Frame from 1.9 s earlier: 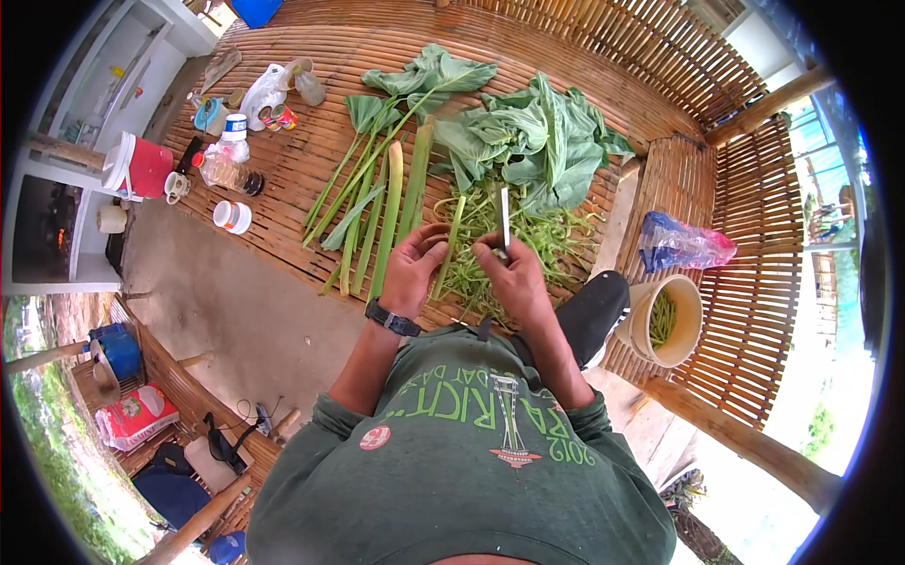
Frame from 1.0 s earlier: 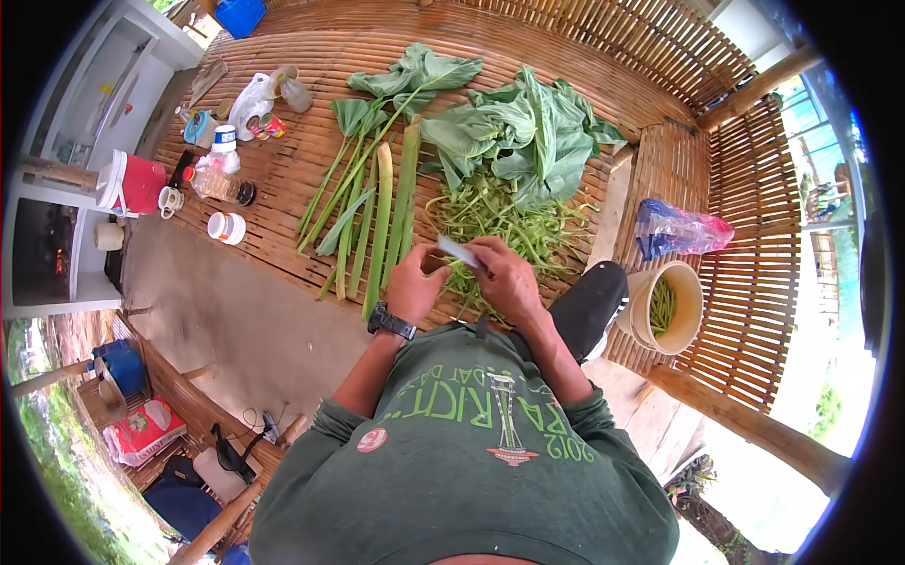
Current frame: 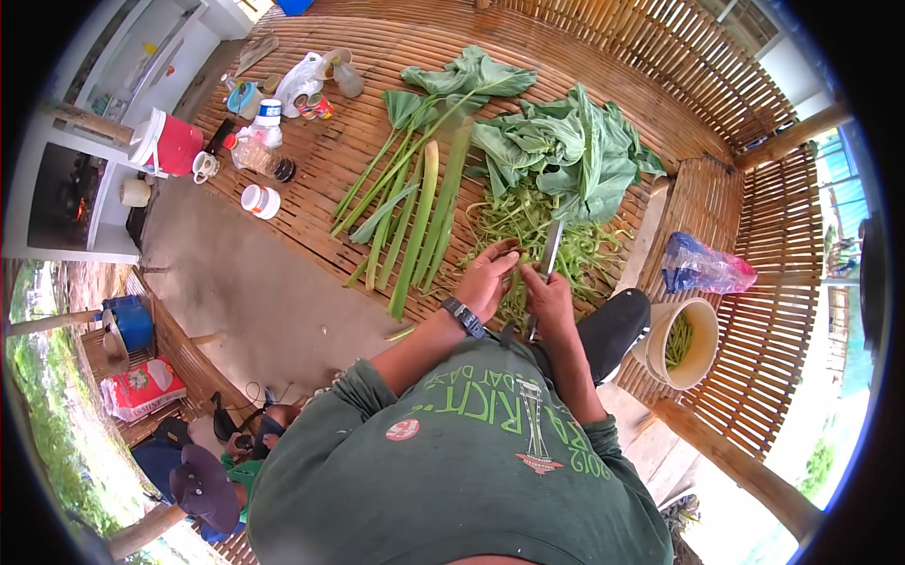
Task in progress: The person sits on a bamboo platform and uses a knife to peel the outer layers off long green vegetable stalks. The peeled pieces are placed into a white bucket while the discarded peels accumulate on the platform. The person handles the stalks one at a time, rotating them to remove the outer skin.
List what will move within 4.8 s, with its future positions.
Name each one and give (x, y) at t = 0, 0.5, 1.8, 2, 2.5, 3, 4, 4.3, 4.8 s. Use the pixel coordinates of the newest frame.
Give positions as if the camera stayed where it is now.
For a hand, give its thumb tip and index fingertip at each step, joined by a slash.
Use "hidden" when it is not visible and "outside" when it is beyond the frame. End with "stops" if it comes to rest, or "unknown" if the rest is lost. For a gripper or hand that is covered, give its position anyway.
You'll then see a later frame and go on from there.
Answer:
kitchen knife with dark handle: (549, 260) (781, 392) (581, 247) (646, 266) (583, 245) (514, 285) (499, 261) (490, 281) (488, 274)
thin peeled green stalk piece: (518, 278) (770, 362) hidden hidden hidden hidden hidden hidden hidden
long dark green stalk with brownish end: (443, 202) (443, 202) (543, 197) (629, 193) (559, 199) stops
thick green stalk: hidden hidden (431, 200) (380, 192) (487, 209) (492, 221) (482, 229) stops
left hand: (509, 253)/(515, 243) (431, 246)/(426, 238) (431, 241)/(430, 243) (396, 226)/(396, 237) (464, 244)/(454, 231) (478, 240)/(467, 223) (477, 221)/(487, 223) (484, 211)/(497, 231) (482, 213)/(496, 233)
right hand: (527, 265)/(527, 277) (775, 357)/(771, 361) (560, 258)/(560, 267) (623, 263)/(619, 265) (574, 240)/(586, 226) (514, 296)/(517, 293) (504, 283)/(511, 261) (495, 307)/(510, 269) (496, 300)/(505, 266)

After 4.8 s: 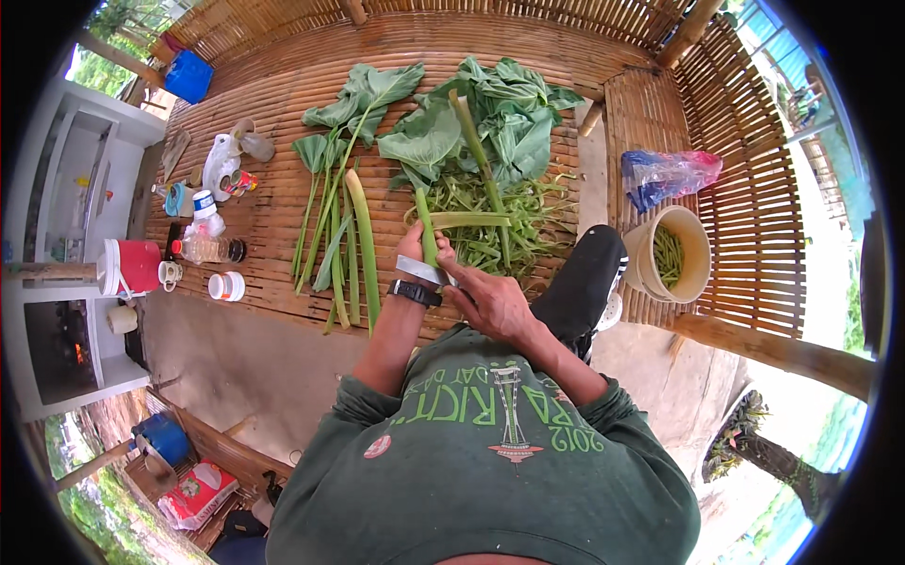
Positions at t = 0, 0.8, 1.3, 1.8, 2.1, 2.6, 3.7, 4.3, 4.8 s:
kitchen knife with dark handle: (431, 274) (468, 206) (450, 262) (451, 252) (577, 161) (447, 252) (453, 240) (451, 242) (535, 184)
thick green stalk: (427, 230) (378, 256) (423, 226) (431, 234) (426, 247) (415, 244) (412, 237) (426, 232) (419, 245)
left hand: (416, 217)/(436, 231) (364, 242)/(380, 250) (407, 214)/(429, 224) (418, 218)/(439, 227) (414, 236)/(431, 240) (405, 232)/(421, 237) (395, 228)/(420, 229) (412, 221)/(437, 220) (408, 239)/(418, 231)
right hand: (449, 295)/(445, 260) (486, 230)/(481, 208) (463, 284)/(462, 245) (469, 270)/(463, 245) (576, 189)/(573, 166) (464, 269)/(471, 227) (473, 255)/(485, 209) (472, 257)/(469, 229) (531, 199)/(531, 183)

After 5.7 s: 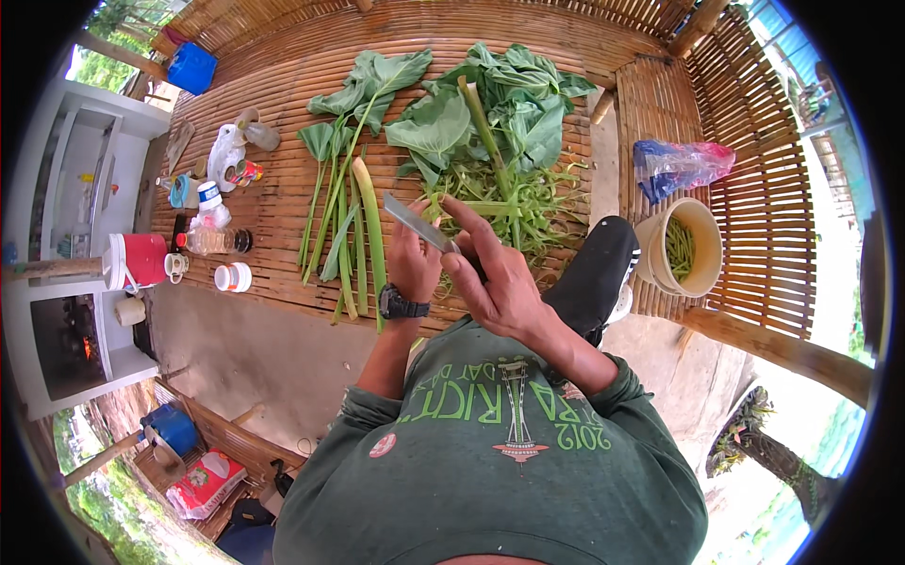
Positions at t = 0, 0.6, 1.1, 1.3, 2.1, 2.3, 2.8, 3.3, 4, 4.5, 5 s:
kitchen knife with dark handle: (430, 232) (424, 225) (433, 217) (438, 214) (496, 238) (513, 227) (464, 196) (462, 185) (466, 218) (504, 215) (480, 223)
thick green stalk: (431, 216) (425, 211) (421, 217) (416, 222) (393, 220) (417, 227) (423, 203) (427, 216) (411, 212) (467, 194) (438, 209)
left hand: (432, 226)/(425, 204) (427, 227)/(419, 207) (427, 224)/(414, 209) (427, 227)/(414, 215) (389, 213)/(377, 199) (416, 218)/(408, 203) (428, 226)/(418, 203) (427, 234)/(419, 210) (407, 216)/(405, 198) (426, 234)/(425, 228) (425, 202)/(447, 195)
right hand: (448, 259)/(453, 197) (445, 247)/(446, 206) (450, 236)/(456, 201) (453, 233)/(457, 198) (501, 246)/(515, 234) (511, 233)/(515, 219) (484, 221)/(482, 205) (471, 198)/(470, 191) (454, 239)/(455, 228) (478, 242)/(482, 244) (486, 251)/(491, 223)

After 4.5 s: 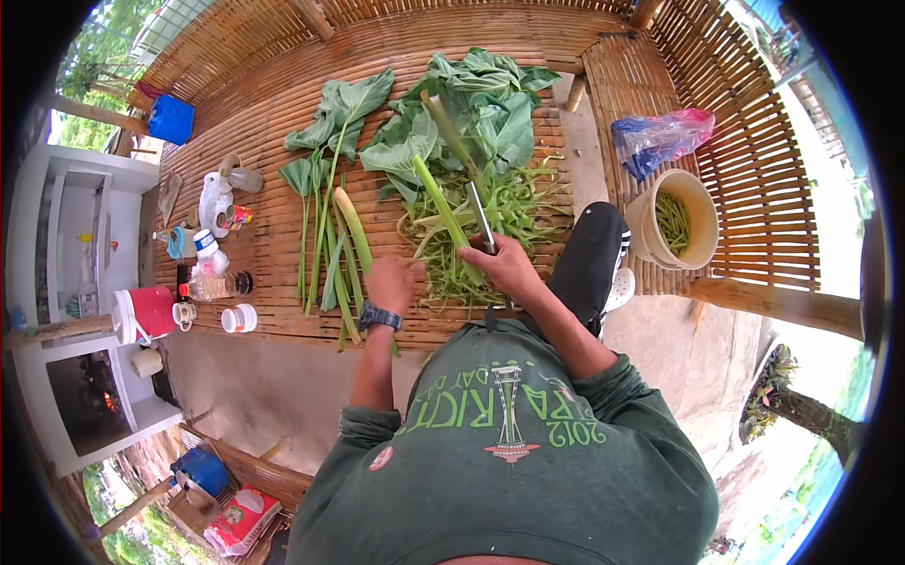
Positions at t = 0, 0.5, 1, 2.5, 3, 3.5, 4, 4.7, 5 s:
kitchen knife with dark handle: (482, 222) (457, 234) (429, 282) (486, 227) (462, 212) (490, 195) (466, 197) (362, 229) (400, 205)
thick green stalk: (443, 208) (417, 226) (421, 219) (428, 240) (420, 226) (370, 234) (427, 264) (362, 290) (382, 274)
left hand: (411, 253)/(411, 247) (404, 222)/(424, 212) (406, 215)/(428, 207) (433, 245)/(441, 235) (408, 259)/(395, 224) (397, 236)/(388, 234) (457, 272)/(450, 261) (380, 271)/(372, 268) (409, 257)/(400, 252)
right hand: (460, 253)/(465, 254) (466, 262)/(468, 232) (452, 300)/(446, 255) (480, 245)/(493, 242) (440, 236)/(435, 235) (481, 219)/(478, 228) (450, 203)/(436, 217) (457, 247)/(455, 232) (448, 263)/(453, 225)

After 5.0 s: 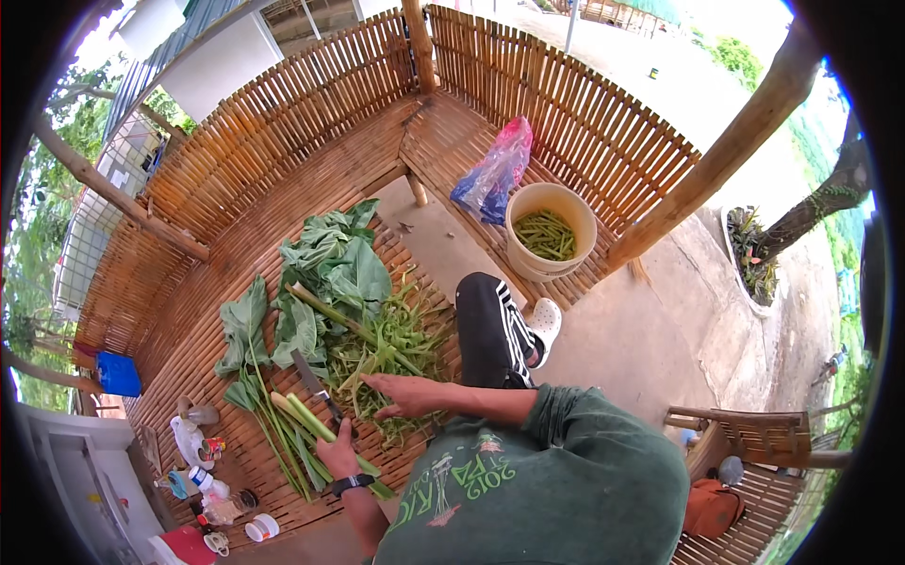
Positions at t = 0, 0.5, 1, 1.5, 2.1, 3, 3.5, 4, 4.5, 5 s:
kitchen knife with dark handle: (315, 386) (412, 294) (441, 269) (535, 240) (546, 270) (517, 306) (495, 260) (425, 328) (393, 371) (364, 361)
thick green stalk: (335, 444) (384, 365) (420, 332) (483, 271) (536, 214) hidden hidden hidden hidden hidden
short thick yellow-green stalk piece: (349, 376) (349, 376) (349, 376) (349, 376) (349, 376) (349, 376) (349, 376) (361, 373) (348, 413) (375, 405)
left hand: (346, 420)/(339, 420) (396, 374)/(385, 355) (418, 361)/(417, 356) (452, 292)/(452, 293) (518, 217)/(511, 213) (507, 239)/(495, 225) (401, 399)/(396, 392) (370, 383)/(363, 368) (360, 415)/(362, 407) (381, 411)/(380, 400)
right hand: (374, 409)/(360, 378) (417, 328)/(418, 334) (430, 299)/(434, 310) (531, 263)/(524, 272) (545, 284)/(547, 289) (518, 318)/(524, 319) (501, 284)/(504, 280) (439, 346)/(442, 338) (393, 380)/(397, 367) (370, 392)/(373, 388)

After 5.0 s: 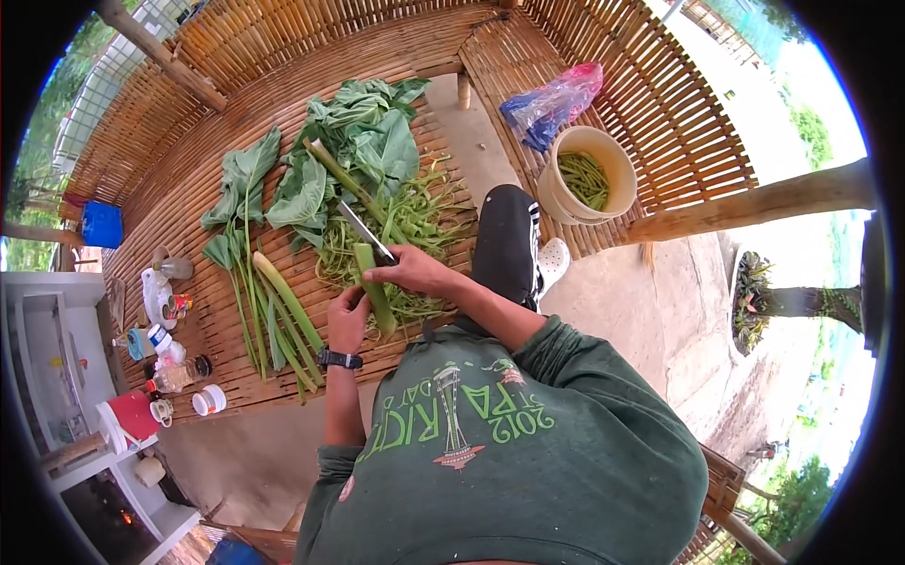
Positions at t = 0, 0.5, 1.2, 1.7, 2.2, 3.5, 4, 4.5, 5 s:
kitchen knife with dark handle: (369, 237) (392, 204) (359, 301) (352, 294) (375, 200) (408, 110) (364, 239) (353, 318) (343, 289)
short thick yellow-green stalk piece: (375, 287) (382, 257) (346, 265) (337, 266) (334, 293) (343, 278) stops
left hand: (368, 297)/(370, 286) (362, 273)/(351, 258) (330, 262)/(348, 261) (323, 268)/(341, 263) (318, 286)/(337, 284) (328, 282)/(348, 275) (321, 282)/(339, 271) (315, 279)/(336, 271) (329, 280)/(334, 269)
right hand: (366, 273)/(369, 270) (378, 239)/(384, 232) (378, 309)/(369, 280) (373, 305)/(360, 280) (394, 220)/(391, 200) (419, 133)/(409, 118) (380, 242)/(386, 224) (372, 322)/(355, 287) (360, 289)/(347, 273)

